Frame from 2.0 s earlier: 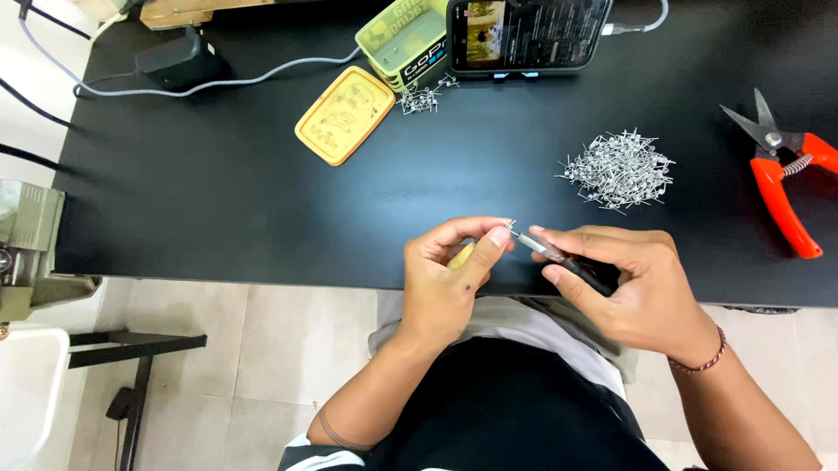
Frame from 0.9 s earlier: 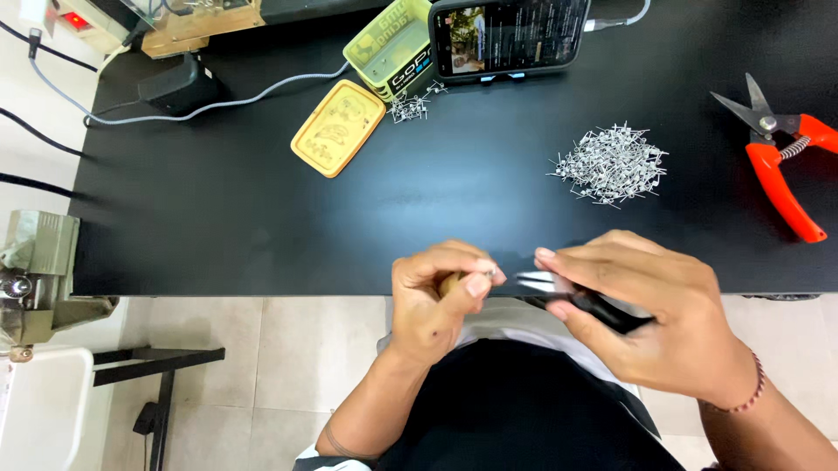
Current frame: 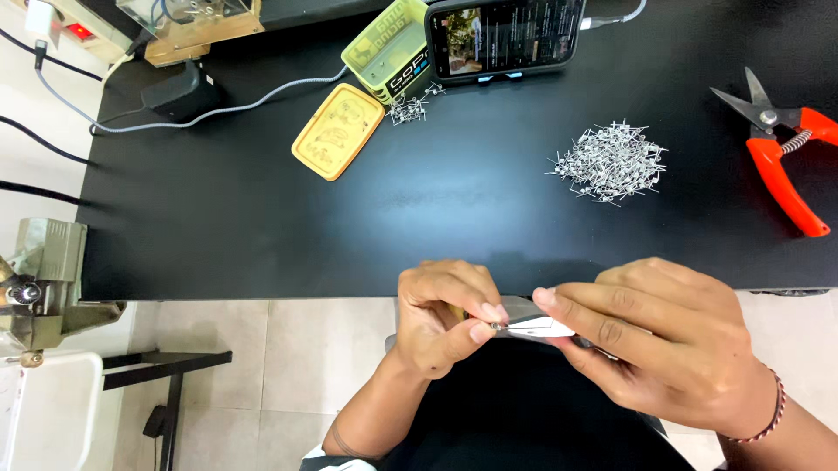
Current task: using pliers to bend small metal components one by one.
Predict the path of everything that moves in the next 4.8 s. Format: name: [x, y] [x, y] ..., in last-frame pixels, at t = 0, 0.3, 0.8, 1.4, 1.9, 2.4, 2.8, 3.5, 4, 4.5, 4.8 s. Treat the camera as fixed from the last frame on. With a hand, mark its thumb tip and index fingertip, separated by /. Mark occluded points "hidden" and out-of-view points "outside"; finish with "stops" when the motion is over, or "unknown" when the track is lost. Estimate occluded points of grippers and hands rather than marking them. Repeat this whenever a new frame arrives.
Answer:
black-handled flat-nose pliers: [576, 335] [600, 337] [591, 364] [673, 244] [638, 220] [634, 213] [631, 244] [562, 254] [545, 259] [544, 262] [555, 261]
small wooden-handled awl with red collar: [457, 314] [461, 324] [468, 344] [420, 246] [406, 228] [405, 226] [489, 286] [454, 264] [440, 264] stops
small silver metal pin: [499, 326] [495, 340] [498, 378] [459, 209] hidden hidden hidden hidden hidden hidden hidden
small silver metal pin: hidden hidden hidden hidden hidden hidden [558, 248] [500, 232] [486, 232] stops
left hand: [492, 325]/[495, 317] [488, 339]/[488, 330] [501, 378]/[485, 336] [447, 223]/[458, 219] [429, 212]/[404, 167] [434, 214]/[412, 176] [530, 276]/[544, 245] [493, 243]/[497, 233] [474, 239]/[479, 236] [479, 236]/[478, 249] [473, 236]/[474, 234]
right hand: [551, 327]/[544, 302] [567, 325]/[569, 297] [568, 356]/[555, 335] [646, 235]/[647, 218] [635, 219]/[631, 225] [614, 215]/[622, 213] [562, 248]/[580, 245] [543, 273]/[541, 238] [519, 265]/[511, 228] [522, 271]/[510, 231] [530, 269]/[521, 227]

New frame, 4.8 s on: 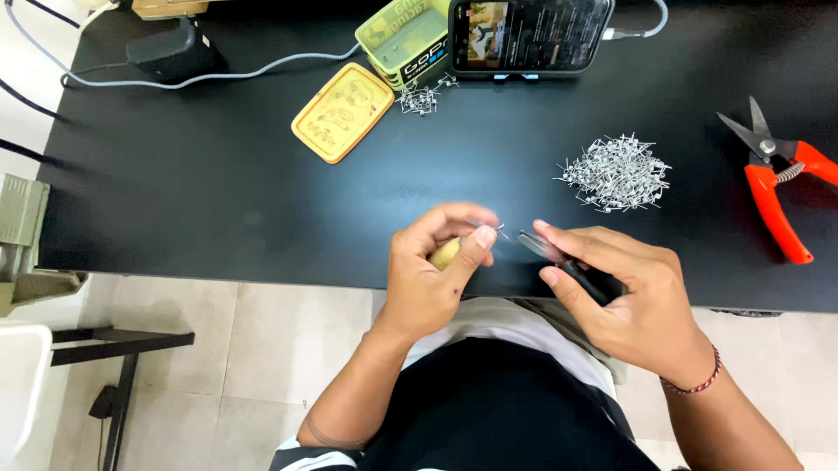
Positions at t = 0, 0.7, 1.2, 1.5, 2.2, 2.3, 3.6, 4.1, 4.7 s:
black-handled flat-nose pliers: [568, 264] [555, 258] [550, 249] [552, 255] [558, 257] [557, 255] [563, 259] [588, 262] [650, 226]
small wooden-handled awl with red collar: [448, 253] [452, 250] [458, 242] [461, 241] [450, 247] [451, 248] [463, 253] [458, 252] [429, 216]
small silver metal pin: [503, 230] [493, 216] [499, 208] [497, 211] [500, 218] [502, 217] [509, 225] [508, 223] hidden
left hand: [488, 232]/[487, 230] [493, 241]/[494, 214] [488, 220]/[492, 200] [488, 220]/[489, 206] [490, 232]/[496, 215] [492, 225]/[493, 214] [505, 238]/[504, 219] [496, 229]/[502, 224] [457, 198]/[419, 136]
right hand: [542, 271]/[537, 227] [527, 260]/[525, 225] [530, 256]/[525, 220] [533, 263]/[527, 225] [536, 262]/[529, 231] [538, 264]/[529, 228] [543, 265]/[535, 233] [565, 268]/[560, 236] [630, 217]/[653, 237]

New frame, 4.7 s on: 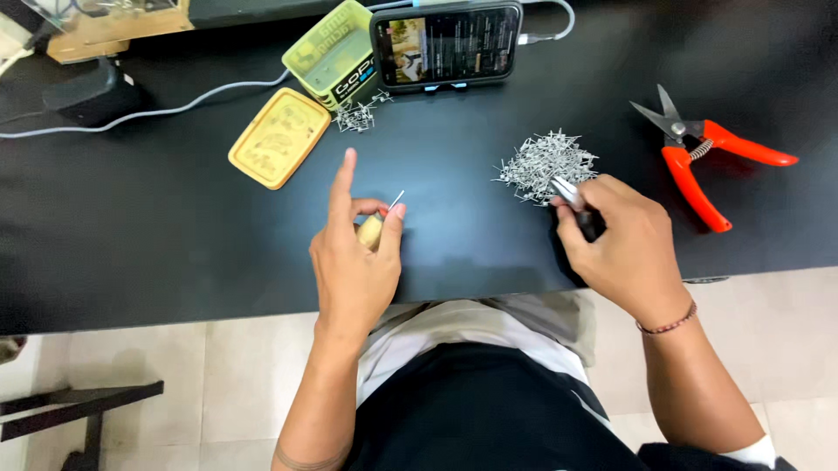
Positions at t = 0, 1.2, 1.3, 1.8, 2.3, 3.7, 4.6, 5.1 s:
black-handled flat-nose pliers: [581, 213] [542, 242] [527, 245] [486, 260] [485, 264] [490, 253] [502, 252] [505, 255]
small wooden-handled awl with red collar: [372, 230] [427, 282] [407, 268] [385, 266] [386, 267] [393, 261] [403, 263] [408, 258]
small silver metal pin: hidden [481, 241] [455, 231] [426, 232] [430, 235] [435, 223] [445, 223] [450, 227]
left hand: [397, 209]/[350, 153] [471, 266]/[477, 235] [445, 245]/[455, 225] [419, 243]/[422, 230] [421, 240]/[427, 252] [428, 237]/[428, 220] [429, 238]/[442, 223] [442, 240]/[442, 220]
right hand: [563, 206]/[585, 223] [482, 255]/[492, 243] [481, 263]/[500, 225] [461, 267]/[450, 230] [465, 273]/[453, 234] [469, 261]/[461, 224] [485, 261]/[476, 234] [487, 266]/[479, 238]

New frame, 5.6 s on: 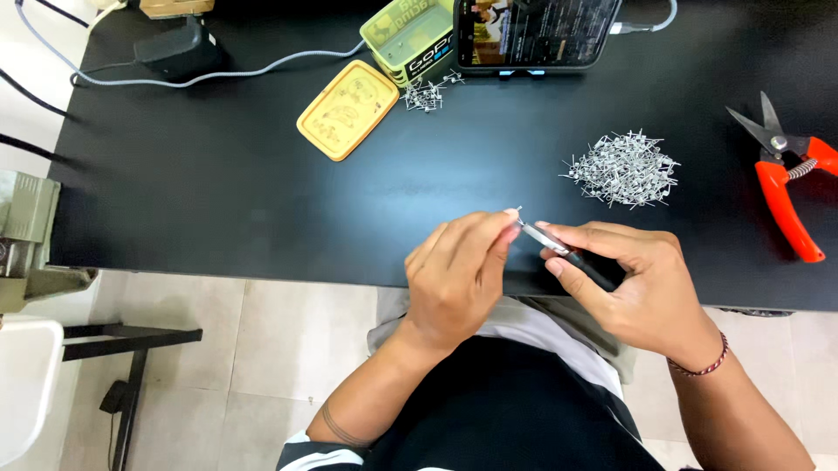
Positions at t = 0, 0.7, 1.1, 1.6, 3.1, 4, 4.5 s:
black-handled flat-nose pliers: [571, 256] [573, 262] [593, 265] [560, 261] [622, 237] [613, 219] [631, 238]
small wooden-handled awl with red collar: [468, 249] [468, 251] [457, 245] [460, 245] [431, 227] [453, 235] [498, 270]
small silver metal pin: [520, 220] [520, 225] [510, 219] [508, 217] [474, 184] hidden hidden
left hand: [508, 227]/[512, 216] [507, 226]/[517, 223] [499, 221]/[507, 220] [500, 221]/[505, 218] [462, 208]/[451, 220] [484, 225]/[479, 191] [540, 260]/[553, 231]
right hand: [551, 262]/[543, 235] [552, 267]/[541, 235] [571, 272]/[564, 238] [544, 245]/[545, 227] [608, 230]/[612, 203] [586, 211]/[606, 219] [575, 228]/[575, 219]

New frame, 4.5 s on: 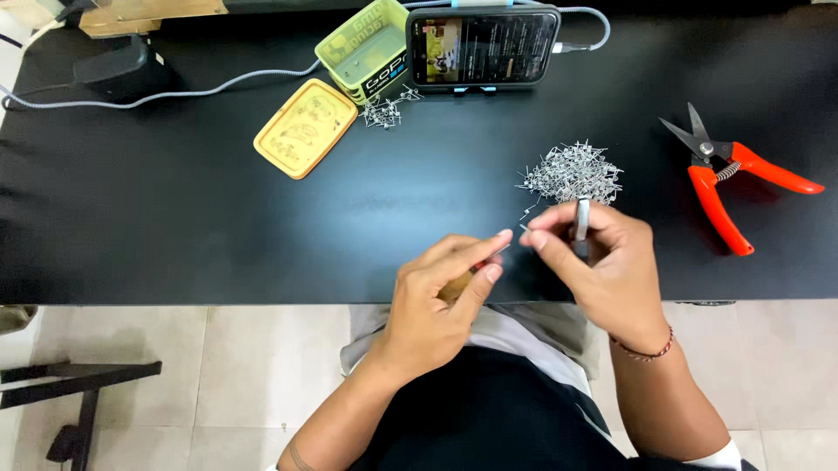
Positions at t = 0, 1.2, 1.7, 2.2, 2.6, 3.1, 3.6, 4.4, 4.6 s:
black-handled flat-nose pliers: [580, 243] [663, 322] [616, 306] [576, 293] [548, 284] [518, 273] [513, 273] [514, 269] [508, 265]
small wooden-handled awl with red collar: [458, 281] [418, 253] [424, 261] [425, 267] [414, 262] [407, 267] [411, 268] [397, 261] [405, 263]
small silver metal pin: [525, 229] [462, 226] [470, 242] [472, 249] [462, 230] [459, 236] [463, 240] [442, 222] [445, 225]
left hand: [497, 269]/[508, 241] [455, 241]/[459, 227] [465, 246]/[469, 242] [467, 254]/[472, 246] [452, 240]/[458, 229] [446, 247]/[451, 237] [451, 246]/[463, 254] [431, 235]/[449, 217] [446, 252]/[447, 225]
right hand: [529, 237]/[528, 228] [558, 303]/[566, 314] unknown

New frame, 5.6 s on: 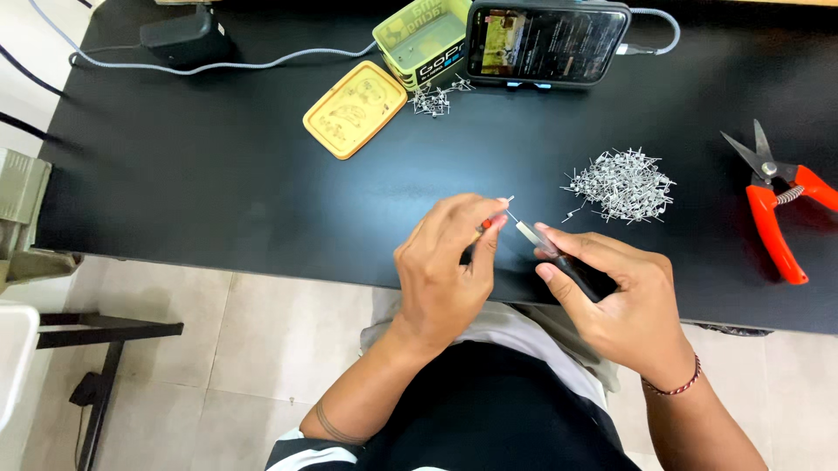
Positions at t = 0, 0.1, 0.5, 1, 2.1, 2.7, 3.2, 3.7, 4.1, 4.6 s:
black-handled flat-nose pliers: [558, 258] [558, 256] [563, 258] [563, 263] [568, 269] [666, 250] [631, 255] [608, 293] [572, 280] [568, 280]
small wooden-handled awl with red collar: [475, 235] [476, 233] [466, 240] [463, 246] [464, 252] [440, 224] [465, 273] [493, 277] [458, 260] [461, 256]
small silver metal pin: [509, 211] [509, 211] [513, 216] [512, 224] [514, 228] hidden hidden hidden hidden hidden
small silver metal pin: hidden hidden hidden hidden hidden hidden hidden [549, 254] [519, 232] [518, 232]
left hand: [495, 214]/[503, 206] [495, 215]/[502, 200] [508, 234]/[501, 210] [510, 242]/[504, 217] [503, 233]/[510, 229] [465, 214]/[444, 156] [509, 262]/[521, 232] [551, 274]/[555, 245] [505, 238]/[511, 224] [507, 234]/[514, 244]
right hand: [541, 269]/[538, 230] [541, 267]/[538, 230] [542, 267]/[538, 230] [542, 270]/[537, 234] [546, 279]/[542, 238] [647, 241]/[647, 240] [586, 233]/[595, 232] [549, 256]/[556, 254] [546, 274]/[542, 240] [544, 275]/[542, 243]

